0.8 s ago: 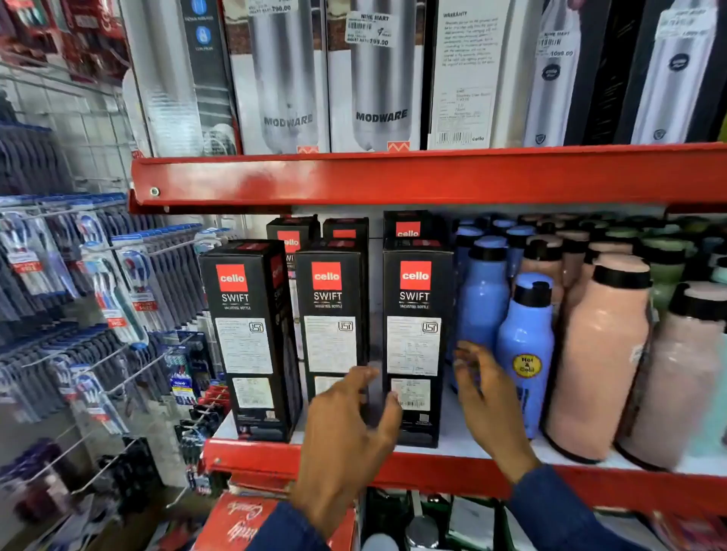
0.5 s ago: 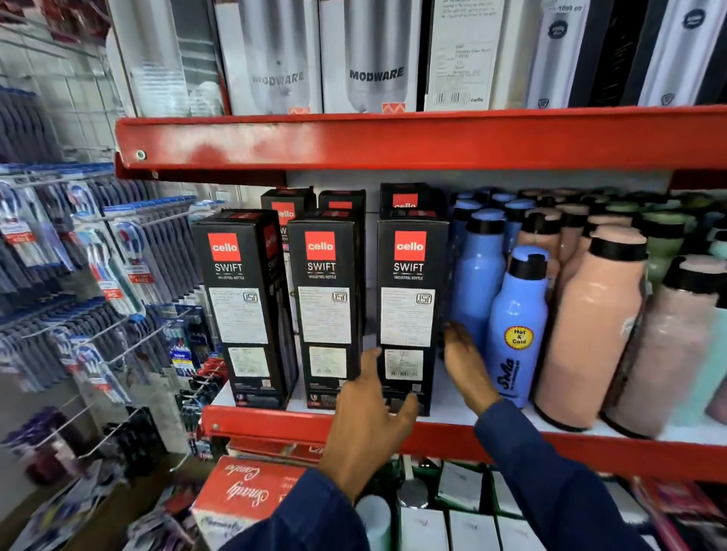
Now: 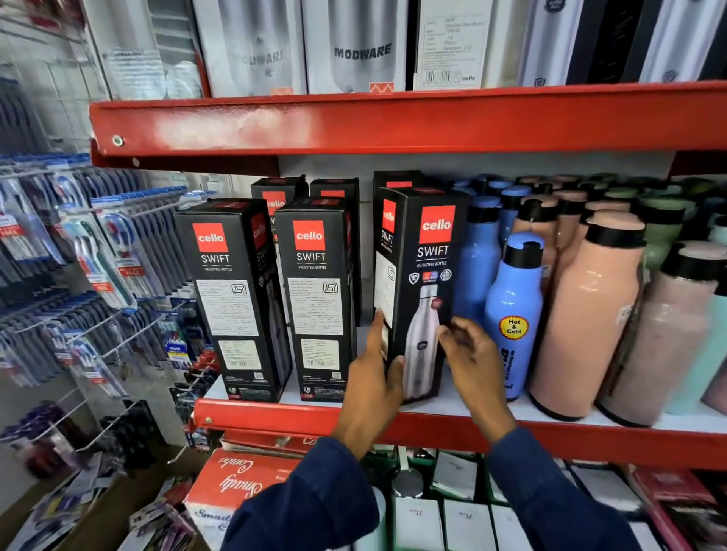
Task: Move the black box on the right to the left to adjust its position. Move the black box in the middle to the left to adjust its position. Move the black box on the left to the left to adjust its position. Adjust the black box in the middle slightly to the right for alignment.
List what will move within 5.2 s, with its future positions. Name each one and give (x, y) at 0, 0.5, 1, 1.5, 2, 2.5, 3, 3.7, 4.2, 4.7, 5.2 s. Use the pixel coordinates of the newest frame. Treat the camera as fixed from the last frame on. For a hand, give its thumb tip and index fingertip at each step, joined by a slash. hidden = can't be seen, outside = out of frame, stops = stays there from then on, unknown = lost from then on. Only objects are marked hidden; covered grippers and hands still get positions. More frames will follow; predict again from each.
black Cello Swift bottle box: (319, 301) (319, 301) (319, 301) (314, 284) (322, 286) (331, 300) stops
black Cello Swift bottle box: (234, 302) (234, 302) (234, 302) (234, 302) (234, 302) (234, 302) (234, 302) (248, 294) (248, 294) (234, 302) (224, 301)
left hand: (401, 359)/(380, 307) (384, 369)/(382, 328) (319, 352)/(287, 313) (338, 360)/(278, 296) (304, 352)/(296, 294) (306, 358)/(305, 313) (263, 359)/(197, 315) (232, 353)/(234, 302) (234, 367)/(233, 351) (220, 380)/(218, 363) (227, 386)/(231, 374)
right hand: (439, 330)/(441, 320) (438, 354)/(449, 341) (348, 363)/(358, 325) (358, 346)/(344, 316) (345, 345)/(357, 320) (351, 362)/(363, 338) (278, 353)/(275, 318) (260, 348)/(274, 334) (262, 374)/(272, 360) (255, 390)/(269, 366) (309, 400)/(307, 384)

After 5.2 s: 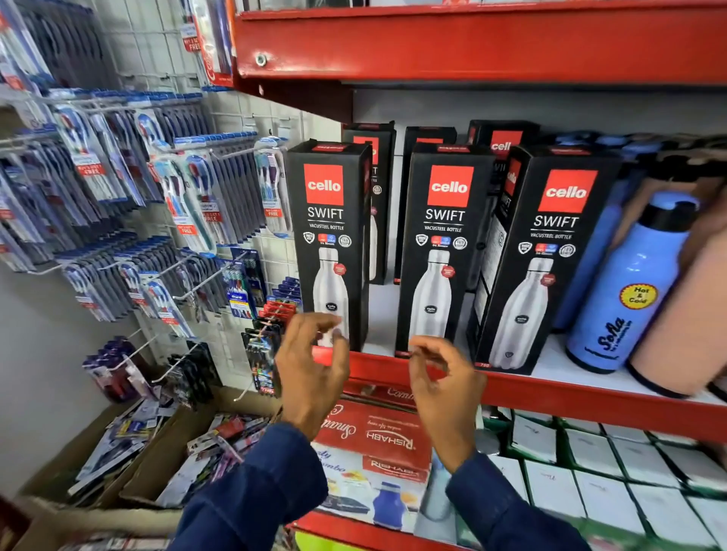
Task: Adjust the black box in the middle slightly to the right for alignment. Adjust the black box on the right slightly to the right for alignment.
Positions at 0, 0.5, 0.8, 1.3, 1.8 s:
black Cello Swift bottle box: (440, 252) (440, 252) (434, 255) (427, 254) (424, 255)
left hand: (335, 332)/(339, 320) (407, 340)/(388, 305) (401, 338)/(392, 313) (397, 339)/(382, 316) (494, 360)/(485, 330)
right hand: (414, 352)/(412, 337) (444, 356)/(465, 329) (450, 359)/(457, 331) (454, 360)/(453, 337) (557, 370)/(558, 355)

